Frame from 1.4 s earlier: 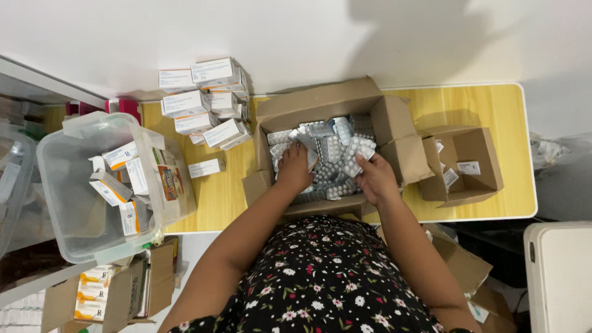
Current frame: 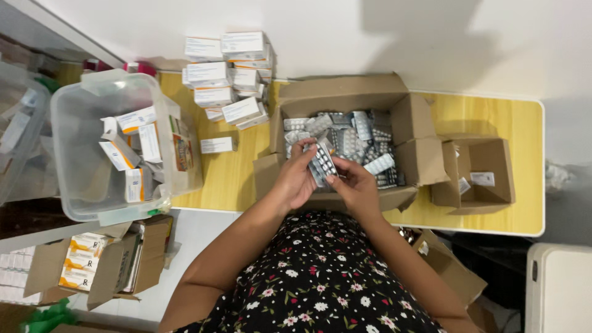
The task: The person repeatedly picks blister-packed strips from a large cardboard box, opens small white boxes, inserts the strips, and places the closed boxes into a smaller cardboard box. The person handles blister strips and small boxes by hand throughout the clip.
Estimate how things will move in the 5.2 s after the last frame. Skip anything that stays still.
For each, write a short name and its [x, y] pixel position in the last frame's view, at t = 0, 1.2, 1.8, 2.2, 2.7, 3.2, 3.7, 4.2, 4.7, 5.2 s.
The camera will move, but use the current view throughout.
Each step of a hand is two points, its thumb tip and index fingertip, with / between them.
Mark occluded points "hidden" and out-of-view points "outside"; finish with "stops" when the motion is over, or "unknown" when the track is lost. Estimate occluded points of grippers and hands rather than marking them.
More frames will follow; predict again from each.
bundle of silver blister strips: [321, 164] [298, 154] [303, 158] [310, 152] [303, 161] [299, 160] [301, 156] [310, 159] [308, 165] [304, 164]
left hand: [311, 147]/[316, 141] [305, 148]/[300, 135] [285, 142]/[299, 137] [314, 157]/[305, 134] [308, 157]/[302, 141] [300, 153]/[298, 142] [298, 152]/[300, 139] [303, 172]/[305, 132] [304, 180]/[305, 136] [306, 166]/[302, 136]
right hand: [331, 179]/[332, 160] [333, 151]/[345, 139] [331, 156]/[330, 150] [318, 161]/[318, 155] [345, 139]/[352, 122] [353, 146]/[354, 129] [340, 154]/[348, 132] [343, 157]/[349, 136] stops

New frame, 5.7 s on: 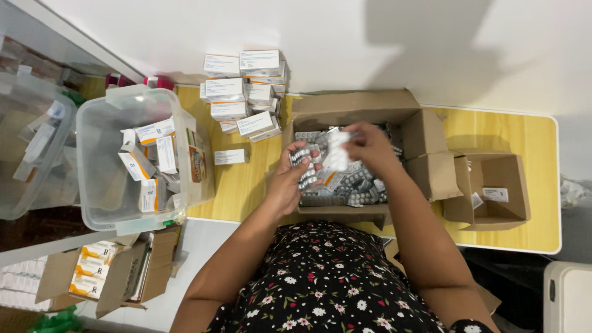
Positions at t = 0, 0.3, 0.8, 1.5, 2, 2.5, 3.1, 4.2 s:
bundle of silver blister strips: [305, 169] [304, 168] [301, 173] [301, 174] [315, 176] [310, 179] [310, 173] [340, 188]
left hand: [308, 158]/[306, 144] [307, 161]/[303, 143] [306, 166]/[302, 152] [305, 161]/[302, 149] [321, 164]/[321, 152] [317, 171]/[314, 155] [314, 162]/[316, 152] [341, 202]/[325, 150]
right hand: [345, 149]/[346, 135] [332, 147]/[337, 134] [351, 158]/[357, 143] [368, 169]/[370, 152] [335, 172]/[339, 160] [353, 175]/[352, 168] [353, 160]/[353, 157] [329, 194]/[329, 175]

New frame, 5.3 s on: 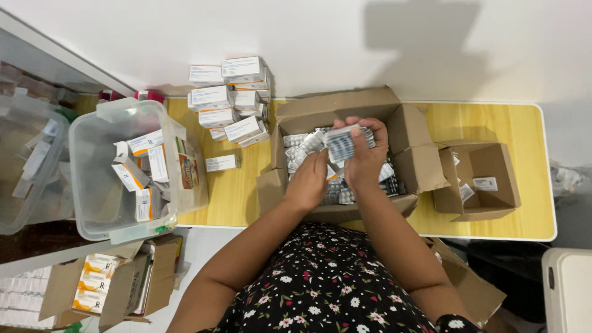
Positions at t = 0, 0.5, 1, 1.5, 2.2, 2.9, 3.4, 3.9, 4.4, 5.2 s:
bundle of silver blister strips: [349, 142] [355, 146] [362, 160] [351, 151] [325, 151] hidden hidden hidden hidden hidden
white and orange medicine box: [330, 169] [327, 163] [332, 167] [332, 171] [315, 159] [312, 164] [309, 165] [293, 152] [196, 65] [199, 78]
left hand: [321, 175]/[326, 149] [326, 175]/[321, 143] [327, 180]/[331, 151] [325, 184]/[331, 154] [331, 172]/[300, 137] [318, 174]/[308, 152] [310, 174]/[301, 151] [292, 162]/[284, 140] [186, 82]/[188, 46] [309, 157]/[311, 134]
right hand: [355, 132]/[362, 126] [360, 137]/[369, 133] [360, 160]/[368, 153] [342, 143]/[346, 135] [347, 172]/[348, 130] [322, 169]/[325, 153] [323, 167]/[322, 157] [297, 177]/[299, 148] [334, 161]/[335, 145] [337, 185]/[331, 177]

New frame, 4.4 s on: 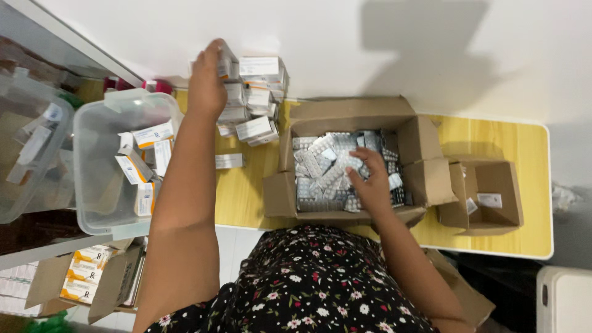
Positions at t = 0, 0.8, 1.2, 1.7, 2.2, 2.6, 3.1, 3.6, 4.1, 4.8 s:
white and orange medicine box: [220, 61] [219, 76] stops
bundle of silver blister strips: hidden hidden [317, 160] [324, 172] [326, 188] [329, 187] [331, 178] [328, 175] [324, 172] [338, 175]
left hand: [210, 78]/[217, 42] [320, 163]/[325, 141] [330, 189]/[337, 161] [325, 161]/[329, 159] [333, 174]/[337, 156] [335, 182]/[338, 172] [336, 179]/[339, 166] [334, 177]/[335, 169] [325, 169]/[331, 163] [338, 182]/[333, 170]
right hand: [350, 170]/[353, 156] [347, 194]/[342, 185] [377, 154]/[394, 129] [380, 161]/[382, 149] [337, 201]/[353, 170] [345, 180]/[344, 173] [350, 183]/[352, 179] [352, 182]/[352, 173] [360, 175]/[357, 167] [343, 176]/[338, 170]

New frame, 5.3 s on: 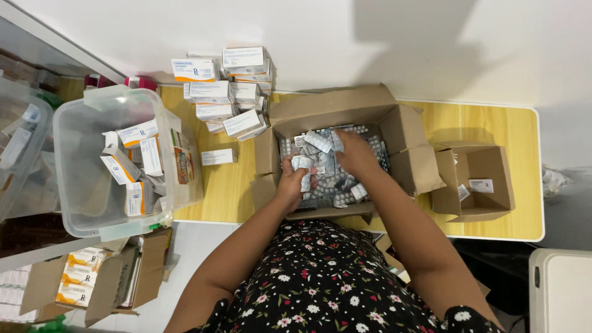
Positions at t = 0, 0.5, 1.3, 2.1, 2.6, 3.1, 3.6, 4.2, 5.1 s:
bundle of silver blister strips: [302, 173] [307, 173] [299, 170] [305, 174] [302, 167] [305, 172] [304, 172] [305, 170] [324, 167]
left hand: [308, 171]/[300, 158] [304, 160]/[308, 157] [307, 163]/[297, 156] [311, 162]/[311, 158] [312, 164]/[301, 154] [313, 167]/[306, 154] [311, 160]/[306, 155] [311, 162]/[304, 151] [330, 163]/[322, 141]
right hand: [339, 157]/[335, 139] [315, 180]/[314, 176] [307, 178]/[310, 169] [331, 159]/[328, 155] [325, 164]/[331, 151] [316, 157]/[317, 153] [359, 145]/[360, 145] [343, 156]/[346, 137] [348, 183]/[353, 164]

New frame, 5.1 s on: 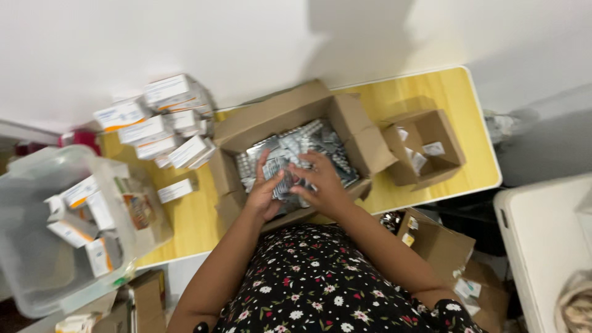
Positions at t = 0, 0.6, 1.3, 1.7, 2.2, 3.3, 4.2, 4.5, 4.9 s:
bundle of silver blister strips: [277, 176] [305, 181] [330, 184] [303, 196] [241, 203] [272, 185] [212, 218] [240, 202] [251, 207]
folded white paper leaflet: [402, 134] [421, 136] [349, 177] [317, 201] hidden hidden hidden hidden hidden
white and orange medicine box: [101, 211] [101, 211] [101, 211] [101, 211] [101, 211] [114, 205] [184, 159] [210, 157] [224, 155]
left hand: [280, 171]/[268, 151] [308, 176]/[298, 162] [336, 176]/[332, 158] [314, 193]/[294, 165] [259, 215]/[218, 182] [85, 214]/[65, 207] [156, 186]/[122, 160] [191, 178]/[155, 150] [214, 171]/[193, 153]
right hand: [298, 187]/[297, 168] [411, 134]/[415, 128] [344, 166]/[341, 155] [311, 224]/[291, 166] [243, 215]/[236, 171] [263, 193]/[262, 190] [208, 237]/[182, 184] [230, 221]/[213, 182] [243, 221]/[236, 154]

